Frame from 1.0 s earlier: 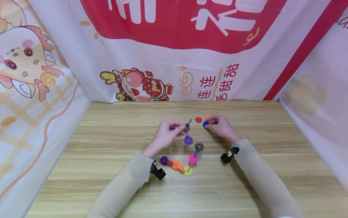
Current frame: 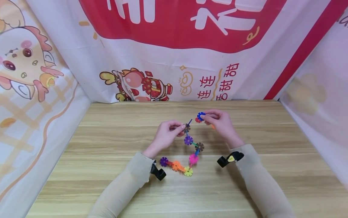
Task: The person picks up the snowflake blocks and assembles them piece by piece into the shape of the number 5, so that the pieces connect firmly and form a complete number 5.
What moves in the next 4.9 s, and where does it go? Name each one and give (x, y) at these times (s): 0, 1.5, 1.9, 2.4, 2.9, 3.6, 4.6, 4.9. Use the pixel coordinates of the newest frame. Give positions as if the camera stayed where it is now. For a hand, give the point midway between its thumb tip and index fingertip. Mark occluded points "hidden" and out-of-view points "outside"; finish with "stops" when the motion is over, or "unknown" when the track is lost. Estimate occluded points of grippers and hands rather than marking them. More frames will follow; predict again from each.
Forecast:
multicolored snowflake block chain: (188, 140) (188, 140) (190, 138) (197, 138) (193, 141) stops
blue snowflake block: (201, 116) (192, 118) (191, 115) (186, 118) (184, 122) stops
left hand: (182, 127) (182, 126) (182, 125) (183, 131) (178, 122) stops
right hand: (200, 114) (191, 115) (190, 112) (187, 116) (184, 120) (198, 114) (195, 121) (194, 118)

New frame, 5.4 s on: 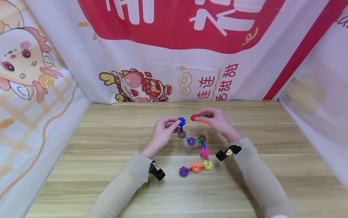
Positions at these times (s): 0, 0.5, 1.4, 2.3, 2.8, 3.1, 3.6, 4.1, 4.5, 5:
red snowflake block: (194, 117) (189, 117) stops
right hand: (193, 117) (189, 116) (185, 112) (183, 114) (183, 115) (183, 114) (184, 114) (198, 109) (213, 112) (220, 121)

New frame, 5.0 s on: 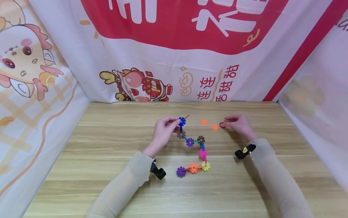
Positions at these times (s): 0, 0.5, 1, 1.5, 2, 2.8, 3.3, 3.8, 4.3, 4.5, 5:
red snowflake block: (187, 117) (187, 117) (187, 118) (186, 118) (187, 118) (188, 120) (188, 120) (187, 120) (187, 120) (187, 120) (184, 123)
red snowflake block: (222, 125) (222, 125) (221, 121) (212, 119) (203, 118) (193, 114) (193, 114) (192, 116) (191, 115) (190, 115) (187, 118)
right hand: (220, 122) (219, 125) (216, 122) (209, 118) (201, 117) (192, 112) (192, 113) (191, 114) (190, 113) (189, 112) (187, 115)

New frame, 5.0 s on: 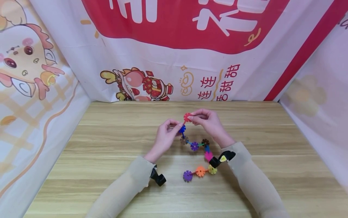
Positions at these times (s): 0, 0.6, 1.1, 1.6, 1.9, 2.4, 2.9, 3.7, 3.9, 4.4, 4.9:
orange snowflake block: (215, 127) (215, 127) (215, 127) (215, 126) (213, 126) (205, 119) (199, 119) (194, 119) stops
right hand: (188, 115) (190, 114) (208, 120) (212, 126) (210, 125) (203, 117) (196, 116) (191, 117) stops

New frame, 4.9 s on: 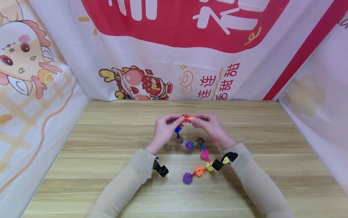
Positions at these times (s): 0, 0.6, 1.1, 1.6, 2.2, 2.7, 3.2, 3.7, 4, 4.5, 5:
orange snowflake block: (205, 120) (205, 120) (205, 120) (204, 120) (204, 121) (205, 119) (204, 115) (202, 113) (200, 114) stops
right hand: (188, 117) (199, 109) (204, 115) (201, 120) (201, 120) (203, 118) (202, 115) (200, 112) (199, 113) stops

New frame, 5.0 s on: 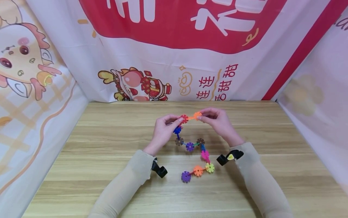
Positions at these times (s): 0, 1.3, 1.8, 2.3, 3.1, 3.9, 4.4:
multicolored snowflake block chain: (190, 147) (189, 145) (188, 140) (185, 134) (183, 138) stops
blue snowflake block: (177, 130) (177, 128) (177, 122) (175, 116) (172, 123) stops
red snowflake block: (181, 125) (181, 123) (180, 117) (179, 111) hidden hidden hidden
red snowflake block: (184, 119) (184, 117) (184, 111) (182, 106) (177, 114) (177, 116) (176, 119)
orange snowflake block: (191, 117) (190, 116) (190, 110) (187, 105) (182, 114) (181, 117) (181, 119)
orange snowflake block: (197, 115) (196, 114) (195, 109) (193, 104) (186, 114) (185, 118) (185, 119)
left hand: (179, 118) (180, 116) (179, 109) (177, 104) (173, 112) (172, 114) (172, 116)
right hand: (196, 115) (194, 114) (199, 120) (200, 142) (194, 156) (192, 156) (191, 146)

